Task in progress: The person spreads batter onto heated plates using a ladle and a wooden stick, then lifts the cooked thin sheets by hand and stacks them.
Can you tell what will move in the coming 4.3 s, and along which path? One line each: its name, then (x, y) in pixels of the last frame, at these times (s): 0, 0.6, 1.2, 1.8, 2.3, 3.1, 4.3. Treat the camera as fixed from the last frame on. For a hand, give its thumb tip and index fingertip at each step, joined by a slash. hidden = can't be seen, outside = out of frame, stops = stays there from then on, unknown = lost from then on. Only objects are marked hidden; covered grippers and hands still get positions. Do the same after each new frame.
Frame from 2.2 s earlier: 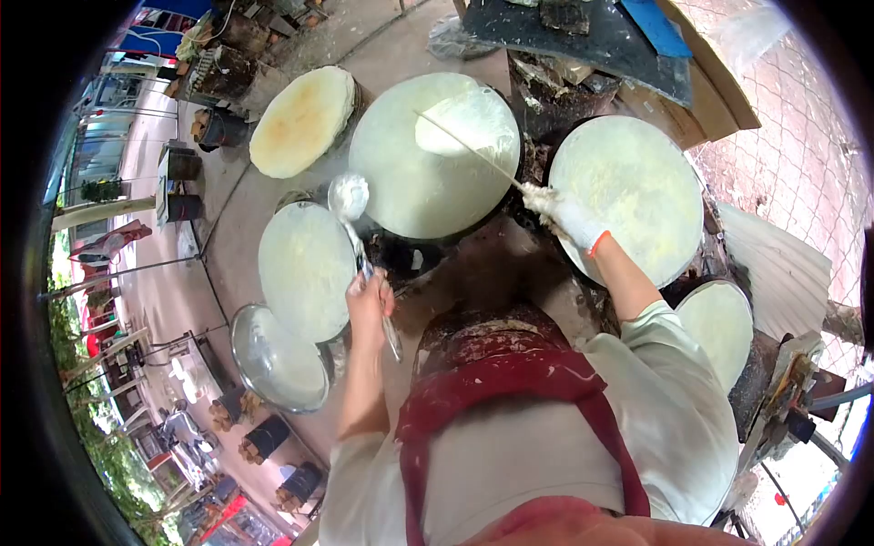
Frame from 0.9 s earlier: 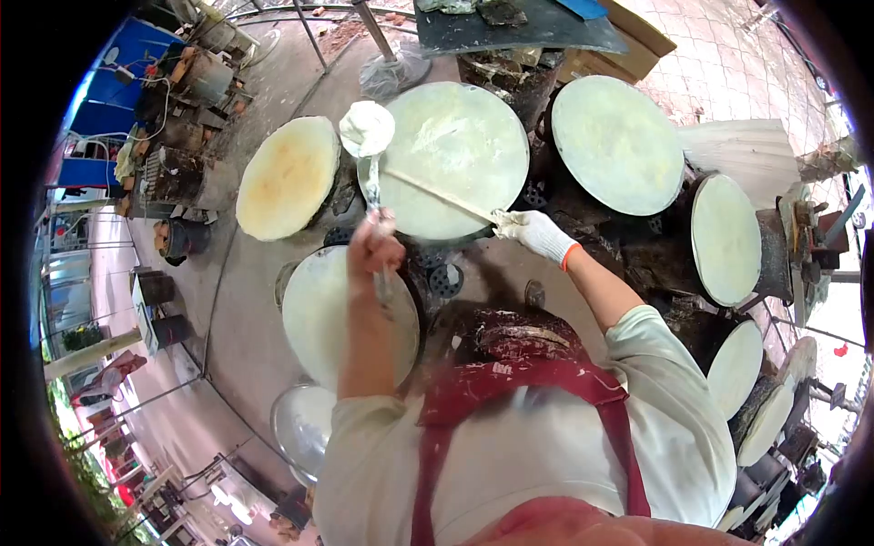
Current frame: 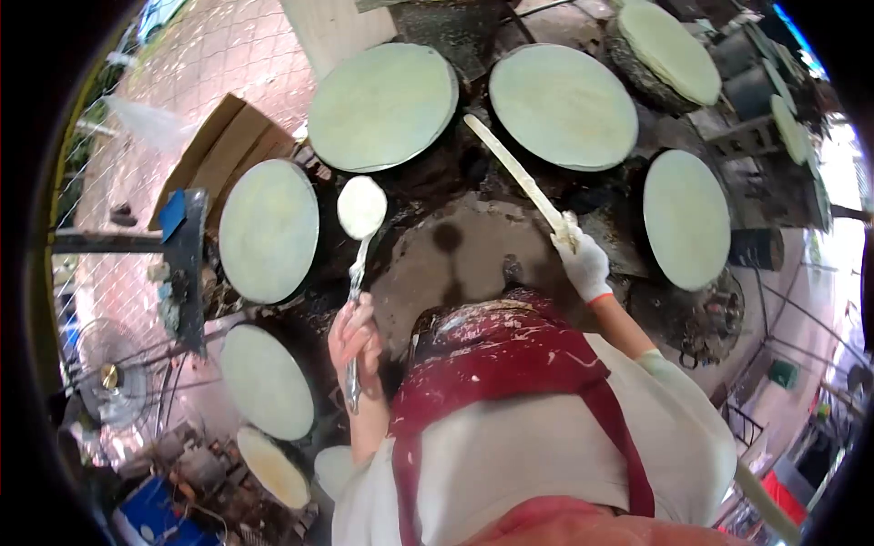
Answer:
metal ladle: (358, 273) (293, 230) (238, 246) (312, 165) (429, 128) (456, 120) (494, 507)
wooden spreading stick: (526, 182) (449, 182) (327, 158) (643, 3) (730, 84) (738, 78) (471, 464)
thin round cooked sheet: (382, 106) (382, 106) (385, 101) outside (662, 55) (670, 53) (670, 53)
left hand: (346, 305)/(356, 303) (286, 252)/(301, 242) (236, 268)/(245, 258) (298, 189)/(315, 177) (409, 159)/(437, 135) (451, 144)/(464, 146) (507, 511)/(510, 510)
right hand: (557, 239)/(567, 229) (508, 208)/(507, 187) (342, 158)/(333, 138) outside (716, 73)/(719, 80) (719, 84)/(722, 93) (512, 449)/(498, 444)

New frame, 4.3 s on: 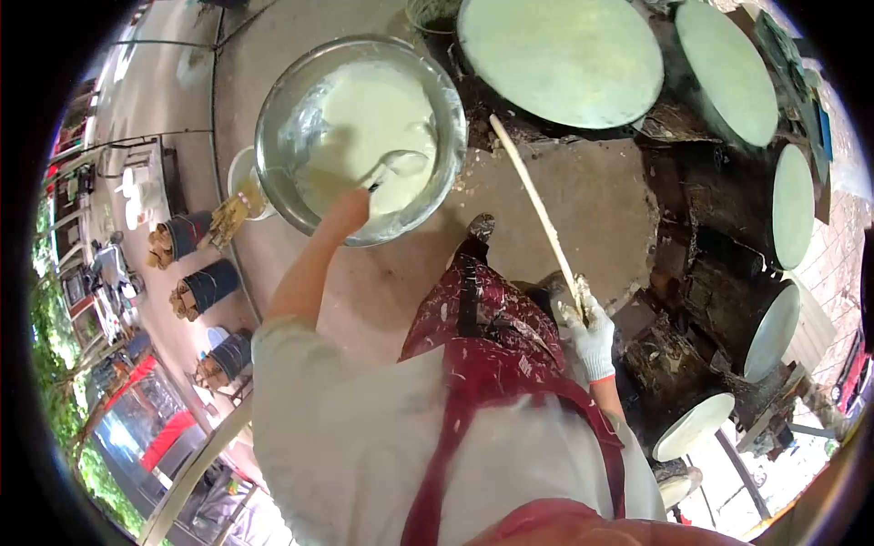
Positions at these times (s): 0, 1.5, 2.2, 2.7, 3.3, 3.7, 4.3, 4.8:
metal ladle: (378, 177) (226, 229) (752, 358) (789, 397) (830, 337) (834, 326) (818, 333) (818, 318)
wooden spreading stick: (542, 218) (620, 251) (699, 390) (759, 412) (769, 390) (771, 388) (784, 364) (776, 380)
left hand: (362, 196)/(359, 200) (240, 229)/(259, 246) (750, 350)/(742, 364) (787, 398)/(781, 398) (819, 342)/(817, 341) (824, 332)/(822, 331) (815, 334)/(814, 330) (810, 325)/(809, 324)
right hand: (569, 311)/(580, 293) (597, 333)/(617, 310) (663, 411)/(667, 404) (741, 414)/(739, 416) (764, 391)/(757, 390) (767, 386)/(762, 384) (771, 384)/(767, 379) (765, 392)/(762, 386)

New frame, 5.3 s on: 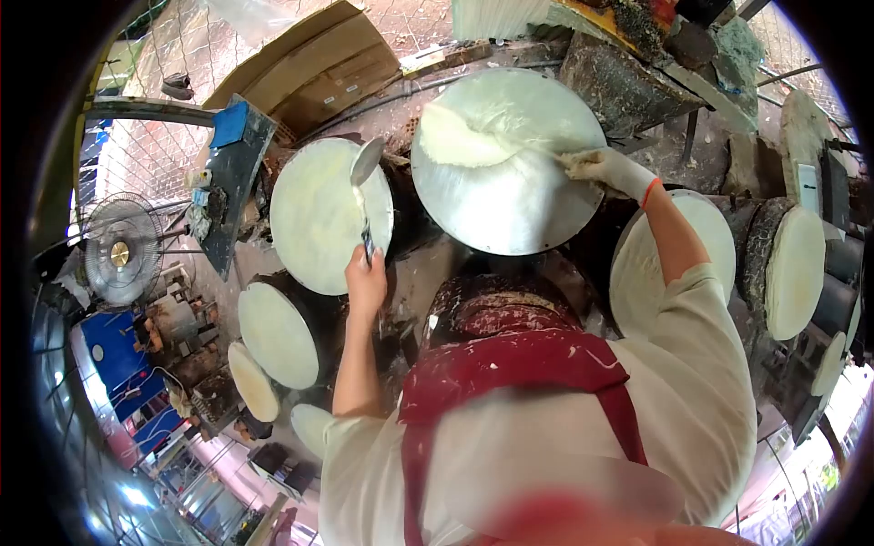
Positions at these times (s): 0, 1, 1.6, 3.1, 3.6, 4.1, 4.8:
metal ladle: (365, 218) (408, 263) (321, 276) (408, 287) (476, 202) (483, 195) (415, 192)
wooden spreading stick: (530, 146) (513, 234) (494, 237) (535, 155) (595, 225) (536, 231) (501, 247)
left hand: (376, 247)/(375, 258) (402, 290)/(397, 285) (335, 304)/(335, 308) (424, 321)/(424, 326) (487, 221)/(486, 230) (490, 208)/(488, 212) (399, 201)/(408, 218)
right hand: (579, 177)/(573, 169) (504, 285)/(499, 286) (478, 261)/(484, 266) (559, 210)/(574, 185) (592, 260)/(591, 245) (529, 288)/(530, 276) (510, 271)/(515, 264)

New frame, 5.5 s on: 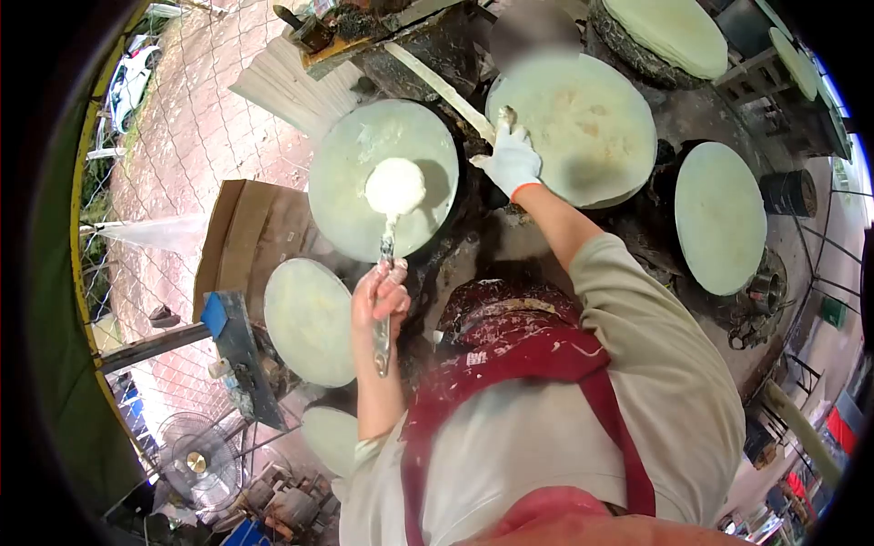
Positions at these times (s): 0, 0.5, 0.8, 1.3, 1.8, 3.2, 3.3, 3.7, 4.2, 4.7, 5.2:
metal ladle: (388, 246) (387, 182) (434, 134) (587, 66) (636, 85) (471, 172) (474, 176) (486, 197) (489, 212) (492, 138) (554, 231)
wooden spreading stick: (457, 102) outside (634, 7) (747, 50) (738, 45) (596, 117) (601, 116) (596, 117) (622, 103) (605, 99) (649, 178)
thin round cooked sheet: (574, 130) (605, 107) (653, 0) (671, 14) (667, 34) stops
left hand: (376, 263)/(395, 262) (378, 197)/(394, 203) (423, 149)/(444, 152) (575, 82)/(599, 86) (642, 97)/(642, 107) (488, 192)/(489, 200) (494, 196)/(494, 205) (509, 216)/(512, 225) (514, 230)/(519, 240) (502, 172)/(491, 177) (546, 267)/(537, 261)
right hand: (483, 159)/(513, 115) (564, 46)/(562, 31) unknown

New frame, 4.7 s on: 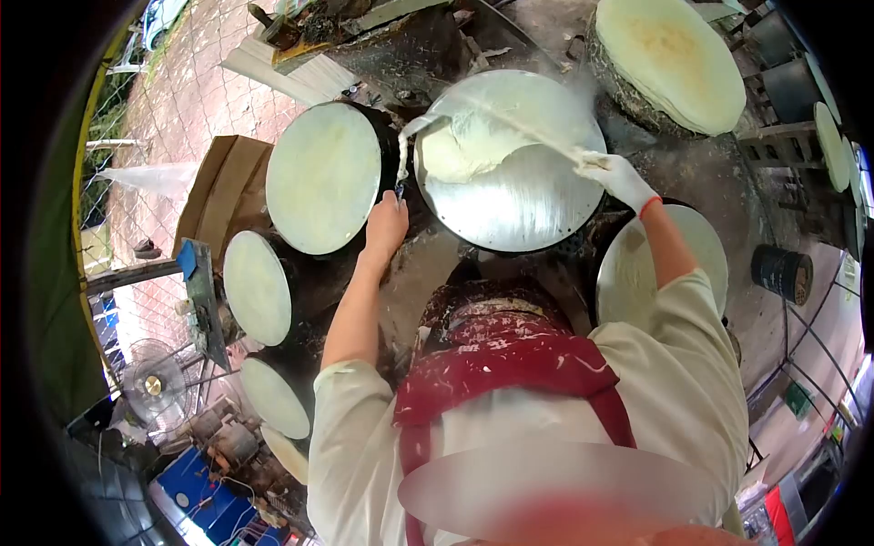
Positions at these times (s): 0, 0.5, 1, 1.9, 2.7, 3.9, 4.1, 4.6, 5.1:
metal ladle: (402, 167) (437, 269) (307, 264) (361, 312) (393, 308) (477, 199) (477, 209) (415, 194) (438, 268)
wooden spreading stick: (539, 138) (556, 238) (451, 232) (546, 250) (575, 112) (555, 253) (510, 240) (541, 242) (744, 311)
thin round cooked sheet: (662, 270) (662, 270) (662, 270) (662, 270) (662, 270) (662, 270) (662, 270) (662, 270) (664, 297)
left hand: (402, 202)/(392, 205) (420, 302)/(414, 294) (322, 290)/(323, 293) (380, 328)/(382, 332) (409, 332)/(411, 335) (487, 211)/(485, 214) (485, 215)/(484, 217) (400, 198)/(413, 203) (411, 273)/(438, 282)
right hand: (581, 174)/(577, 157) (560, 278)/(554, 271) (439, 237)/(452, 241) (548, 276)/(558, 276) (584, 157)/(603, 142) (536, 284)/(543, 268) (504, 281)/(507, 269) (507, 291)/(508, 279) (642, 378)/(659, 376)

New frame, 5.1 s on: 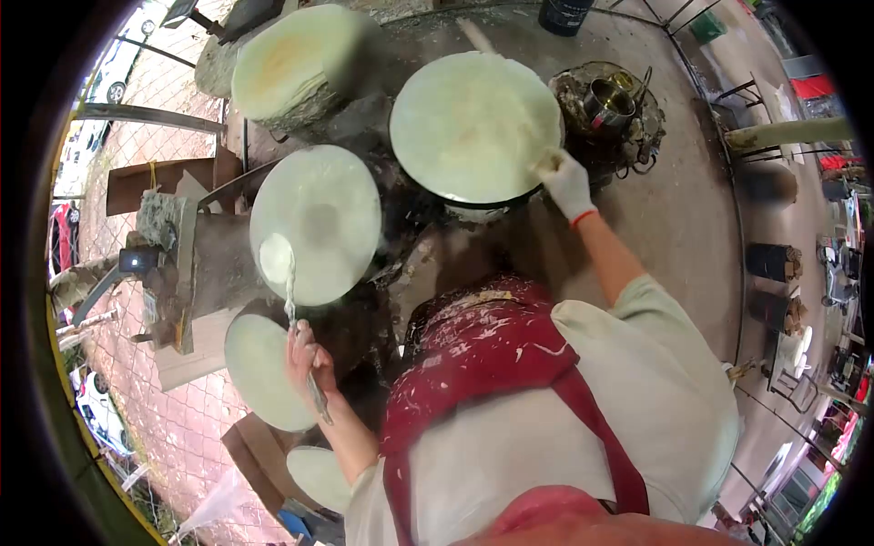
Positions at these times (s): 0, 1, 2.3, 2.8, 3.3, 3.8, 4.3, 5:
metal ladle: (291, 314) (327, 346) (454, 460) (558, 484) (657, 433) (650, 409) (688, 406) (639, 498)
wooden spreading stick: (481, 44) (462, 41) (259, 117) (410, 282) (556, 424) (599, 405) (665, 385) (544, 360)
thin round cooked sheet: (477, 127) (471, 135) (285, 61) (276, 79) (287, 80) stops
left hand: (286, 334)/(300, 319) (342, 375)/(342, 356) (470, 469)/(475, 468) (571, 483)/(573, 481) (663, 424)/(664, 420) (656, 404)/(660, 398) (689, 409)/(686, 407) (645, 490)/(647, 479)
right hand: (531, 170)/(545, 151) (512, 68)/(506, 55) (275, 87)/(266, 89) (272, 151)/(259, 147) (577, 388)/(555, 396) (619, 376)/(600, 382) (668, 351)/(659, 353) (594, 321)/(574, 318)

